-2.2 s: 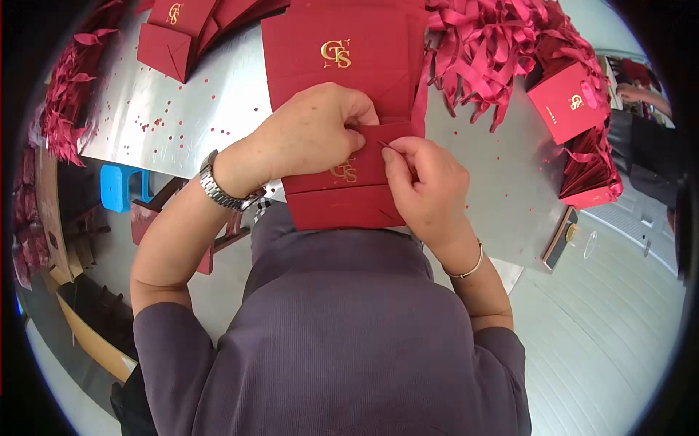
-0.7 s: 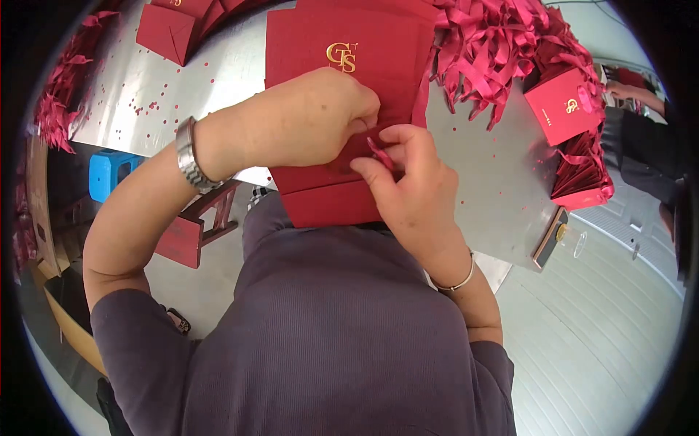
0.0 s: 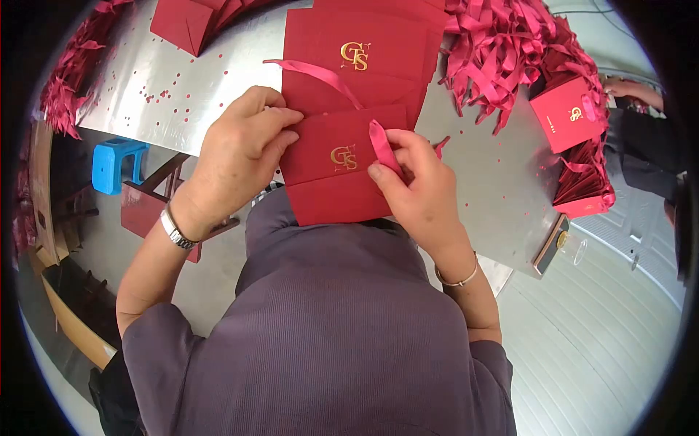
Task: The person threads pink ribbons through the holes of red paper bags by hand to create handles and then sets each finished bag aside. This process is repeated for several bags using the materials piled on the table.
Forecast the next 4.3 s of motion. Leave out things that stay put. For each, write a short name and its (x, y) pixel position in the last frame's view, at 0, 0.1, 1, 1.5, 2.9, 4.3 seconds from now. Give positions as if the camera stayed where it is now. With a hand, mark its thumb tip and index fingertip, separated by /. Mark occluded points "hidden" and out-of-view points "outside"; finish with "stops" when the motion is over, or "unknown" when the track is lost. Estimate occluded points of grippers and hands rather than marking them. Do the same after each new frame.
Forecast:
red paper bag with gold logo: (345, 166) (346, 166) (341, 178) (330, 170) (317, 163) (311, 165)
pink satin ribbon: (378, 136) (380, 141) (372, 147) (358, 134) (350, 116) (345, 116)
left hand: (288, 132)/(296, 116) (288, 138)/(293, 121) (285, 158)/(286, 140) (286, 153)/(292, 140) (281, 146)/(289, 130) (268, 135)/(284, 134)
right hand: (376, 170)/(387, 140) (394, 183)/(408, 141) (365, 212)/(364, 207) (305, 170)/(322, 179) (301, 151)/(321, 163) (292, 158)/(311, 171)

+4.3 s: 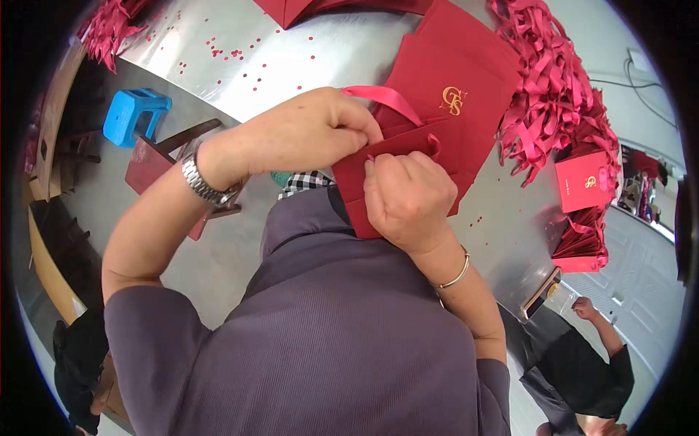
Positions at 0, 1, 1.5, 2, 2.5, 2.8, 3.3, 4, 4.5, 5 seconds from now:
red paper bag with gold logo: (388, 178) (398, 184) (400, 180) (396, 175) (408, 179) (420, 184) (448, 189) (344, 117) (349, 95) (405, 187)
pink satin ribbon: (433, 144) (383, 184) (396, 216) (388, 134) (411, 136) (413, 144) (417, 43) (407, 75) (369, 11) (397, 69)
pink satin ribbon: hidden hidden hidden hidden hidden hidden (550, 166) (500, 194) (500, 201) (507, 198)
left hand: (357, 136)/(369, 140) (352, 139)/(358, 134) (350, 137)/(354, 133) (309, 39)/(312, 32) (400, 136)/(394, 121) (398, 145)/(394, 132) (419, 106)/(452, 112) (364, 82)/(375, 44) (330, 44)/(329, 34) (421, 147)/(423, 137)
right hand: (368, 165)/(384, 183) (424, 194)/(427, 183) (401, 235)/(417, 230) (402, 216)/(436, 163) (406, 221)/(432, 178) (481, 194)/(496, 173) (536, 188)/(544, 184) (507, 180)/(513, 172) (431, 168)/(431, 158) (443, 190)/(452, 188)

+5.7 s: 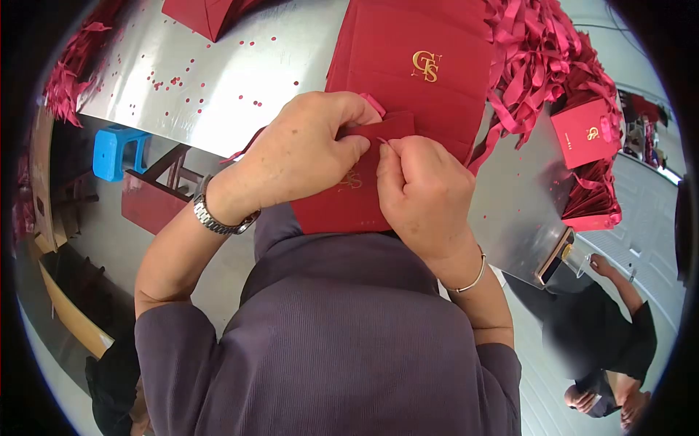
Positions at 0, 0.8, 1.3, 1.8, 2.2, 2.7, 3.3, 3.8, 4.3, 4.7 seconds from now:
red paper bag with gold logo: (349, 183) (343, 183) (340, 184) (342, 190) (360, 207) (361, 211) (348, 185) (353, 190) (393, 190) (417, 191)
pink satin ribbon: (371, 105) (368, 106) (365, 109) (368, 115) (367, 114) (366, 113) (365, 112) (362, 118) (415, 114) (433, 124)
pink satin ribbon: (478, 161) (470, 160) (473, 156) (473, 164) (483, 162) (488, 172) (395, 162) (396, 166) (502, 216) (486, 197)
left hand: (355, 143)/(366, 121) (344, 142)/(353, 130) (340, 143)/(347, 130) (347, 152)/(351, 141) (367, 155)/(372, 142) (385, 157)/(387, 163) (301, 96)/(307, 94) (298, 170)/(303, 153) (354, 148)/(348, 140) (370, 159)/(378, 147)
right hand: (386, 150)/(402, 165) (380, 162)/(390, 173) (378, 156)/(391, 171) (381, 157)/(388, 162) (395, 159)/(400, 168) (395, 184)/(420, 192) (383, 191)/(409, 186) (398, 194)/(417, 190) (539, 319)/(558, 285) (463, 254)/(464, 236)

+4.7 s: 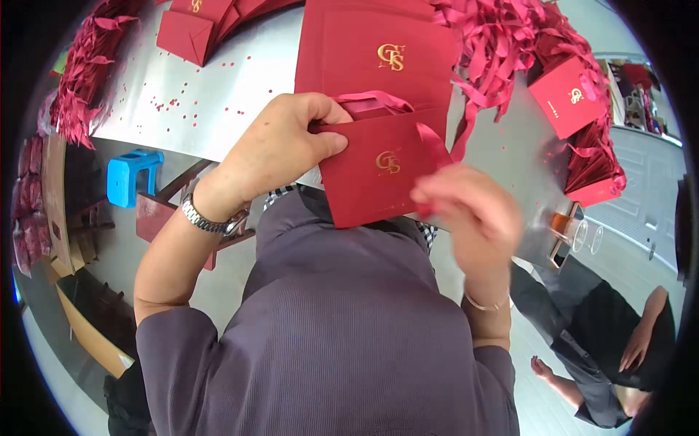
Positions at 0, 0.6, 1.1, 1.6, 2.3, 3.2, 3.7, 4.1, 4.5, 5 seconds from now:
red paper bag with gold logo: (384, 167) (361, 165) (347, 163) (341, 162) (333, 157) (330, 152) (339, 152) (343, 138) stops
pink satin ribbon: (388, 101) (360, 93) (355, 91) (329, 87) (324, 86) (319, 82) (320, 86) (317, 82) (309, 84) (302, 88)
pink satin ribbon: (435, 147) (413, 126) (404, 118) (389, 116) (390, 112) (383, 98) (380, 111) (369, 111) (370, 161) (343, 141)
left hand: (334, 142)/(341, 132) (321, 146)/(329, 134) (319, 134)/(326, 121) (295, 139)/(300, 127) (297, 135)/(301, 119) (286, 131)/(296, 112) (288, 154)/(299, 146) (276, 143)/(287, 136) (275, 148)/(285, 137) (235, 122)/(242, 112)
right hand: (425, 209)/(420, 189) (352, 145)/(359, 143) (341, 140)/(350, 147) (321, 149)/(326, 145) (317, 134)/(324, 137) (308, 143)/(317, 119) (306, 157)/(318, 139) (338, 196)/(320, 145) (385, 146)/(397, 120) (360, 181)/(379, 116)

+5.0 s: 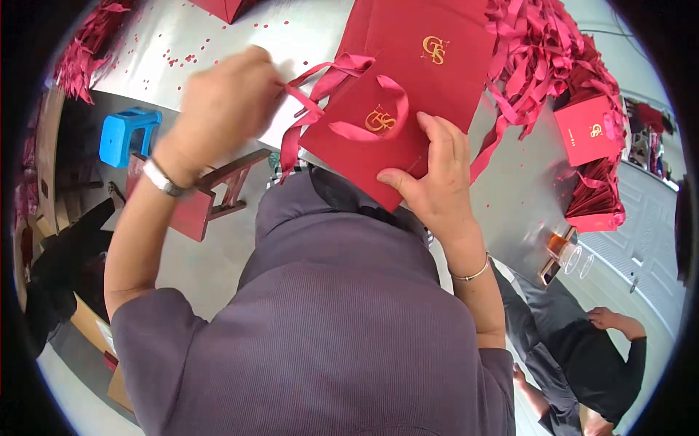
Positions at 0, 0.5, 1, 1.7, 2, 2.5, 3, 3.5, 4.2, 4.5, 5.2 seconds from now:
red paper bag with gold logo: (377, 131) (377, 128) (379, 128) (369, 136) (370, 134) (375, 136) (393, 135) (611, 153) (581, 142) stops
pink satin ribbon: (347, 66) (347, 66) (346, 66) (340, 66) (338, 66) (334, 65) (370, 67) hidden hidden hidden hidden
pink satin ribbon: (377, 132) (355, 105) (351, 104) hidden hidden hidden hidden hidden hidden hidden hidden
pink satin ribbon: (490, 142) (490, 142) (490, 142) (490, 142) (490, 142) (490, 142) (490, 142) (490, 142) (499, 164) (495, 158) (493, 159)
left hand: (261, 89)/(272, 80) (186, 61)/(188, 58) (322, 58)/(330, 51) (291, 94)/(289, 89) (271, 80)/(280, 66) (334, 93)/(327, 77) (354, 107)/(354, 97) (552, 76)/(575, 18) (406, 97)/(408, 91) (416, 103)/(416, 89) (411, 93)/(415, 84)
right hand: (385, 175)/(422, 114) (384, 174)/(419, 113) (385, 174)/(418, 115) (384, 174)/(416, 115) (384, 173)/(417, 114) (385, 176)/(424, 120) (400, 184)/(464, 138) (620, 191)/(619, 186) (456, 204)/(455, 197) (467, 183)/(464, 173) unknown

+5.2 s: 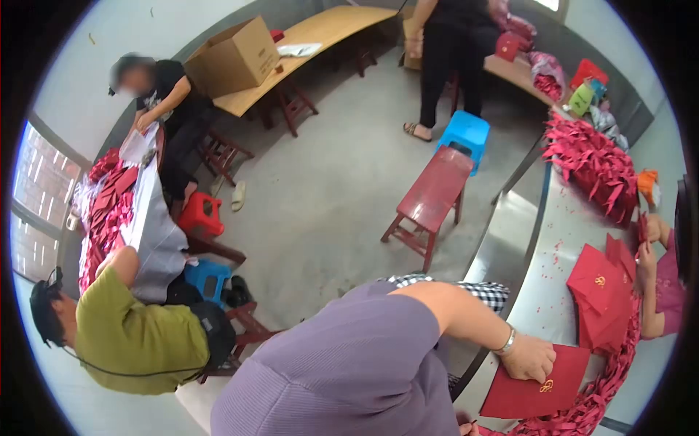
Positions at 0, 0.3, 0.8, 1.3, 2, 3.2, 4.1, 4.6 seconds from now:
pink satin ribbon: (489, 434) (490, 433) (491, 431) (495, 435) (506, 424) (525, 426) stops
red paper bag with gold logo: (537, 383) (537, 383) (537, 383) (541, 381) (552, 368) (548, 374) stops
left hand: (527, 379)/(532, 379) (529, 380)/(534, 380) (532, 377)/(538, 378) (536, 372)/(547, 381) (547, 362)/(557, 367) (537, 383)/(544, 381) (531, 379)/(536, 381) (531, 376)/(534, 376)

